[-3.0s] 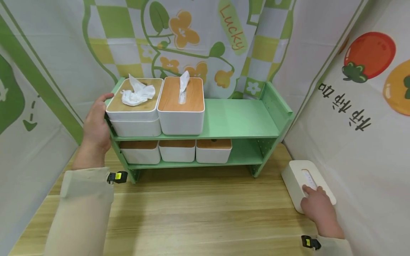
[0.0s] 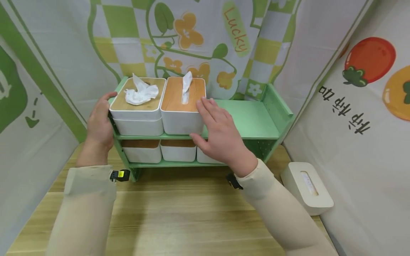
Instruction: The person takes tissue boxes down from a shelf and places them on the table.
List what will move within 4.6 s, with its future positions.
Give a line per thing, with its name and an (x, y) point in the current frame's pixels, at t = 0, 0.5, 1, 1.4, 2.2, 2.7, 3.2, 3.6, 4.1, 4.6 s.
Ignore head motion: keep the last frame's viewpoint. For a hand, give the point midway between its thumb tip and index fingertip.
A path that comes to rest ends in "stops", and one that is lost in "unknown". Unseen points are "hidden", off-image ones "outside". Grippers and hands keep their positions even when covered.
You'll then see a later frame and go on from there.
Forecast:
rectangular white tissue box with orange wooden lid: (184, 105) (184, 105) (193, 107) (197, 108) (210, 109) (217, 108) (217, 108) (219, 111) (223, 113) (230, 116)
right hand: (189, 120) (180, 117) (191, 118) (195, 118) (209, 117) (213, 117) (214, 118) (213, 119) (218, 123) (223, 124)

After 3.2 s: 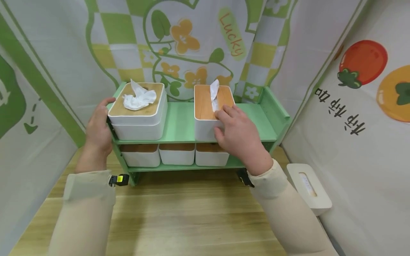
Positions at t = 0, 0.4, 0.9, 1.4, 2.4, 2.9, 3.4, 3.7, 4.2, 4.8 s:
rectangular white tissue box with orange wooden lid: (215, 112) (216, 114) (221, 117) (228, 119) (229, 120) (229, 121) (231, 122) (231, 122) (233, 125) (235, 127)
right hand: (211, 122) (210, 122) (215, 127) (221, 127) (224, 128) (246, 121) (242, 122) (245, 120) (244, 122) (242, 122)

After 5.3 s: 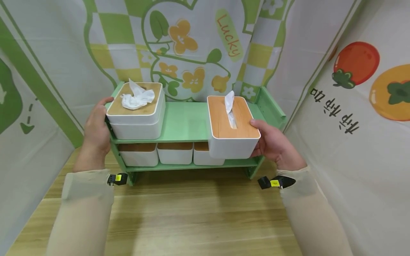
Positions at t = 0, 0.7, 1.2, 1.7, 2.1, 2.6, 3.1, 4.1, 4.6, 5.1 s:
rectangular white tissue box with orange wooden lid: (233, 127) (235, 132) (238, 141) (237, 152) (234, 163) (234, 176) (243, 188) (243, 205) (238, 203) (238, 202)
right hand: (239, 124) (244, 130) (248, 142) (247, 156) (243, 164) (243, 174) (251, 185) (250, 201) (243, 200) (244, 198)

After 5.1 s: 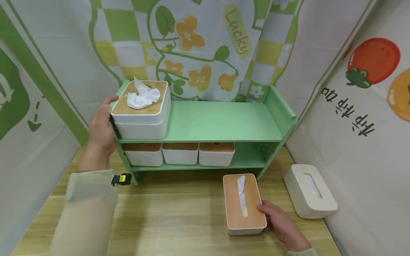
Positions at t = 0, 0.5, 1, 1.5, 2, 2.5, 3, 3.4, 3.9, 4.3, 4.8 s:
rectangular white tissue box with orange wooden lid: (244, 204) (243, 204) (244, 203) (251, 205) (258, 206) (267, 207) (278, 205) (283, 202) (285, 199) stops
right hand: (250, 200) (247, 198) (226, 207) (231, 210) (238, 211) (247, 211) (258, 209) (263, 205) (268, 202) (270, 200) (271, 199)

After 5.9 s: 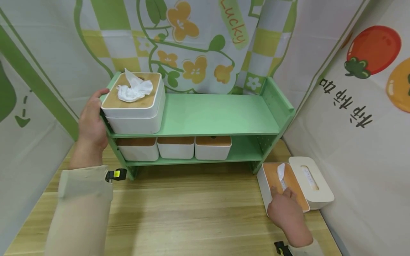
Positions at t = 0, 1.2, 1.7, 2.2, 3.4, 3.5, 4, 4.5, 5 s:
right hand: (267, 193) (244, 177) (208, 145) (176, 126) (146, 116) (143, 115) (135, 112) (132, 112) (137, 113)

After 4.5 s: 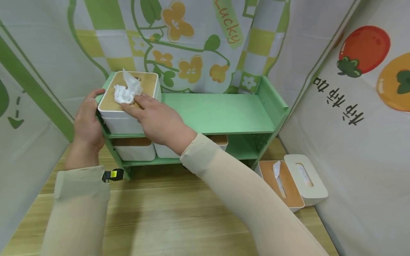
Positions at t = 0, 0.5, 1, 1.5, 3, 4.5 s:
square white tissue box with bamboo lid: (130, 102) (133, 102) (137, 103) (142, 103) (165, 103) (202, 104)
right hand: (127, 112) (133, 113) (139, 118) (141, 121) (165, 114) (200, 113)

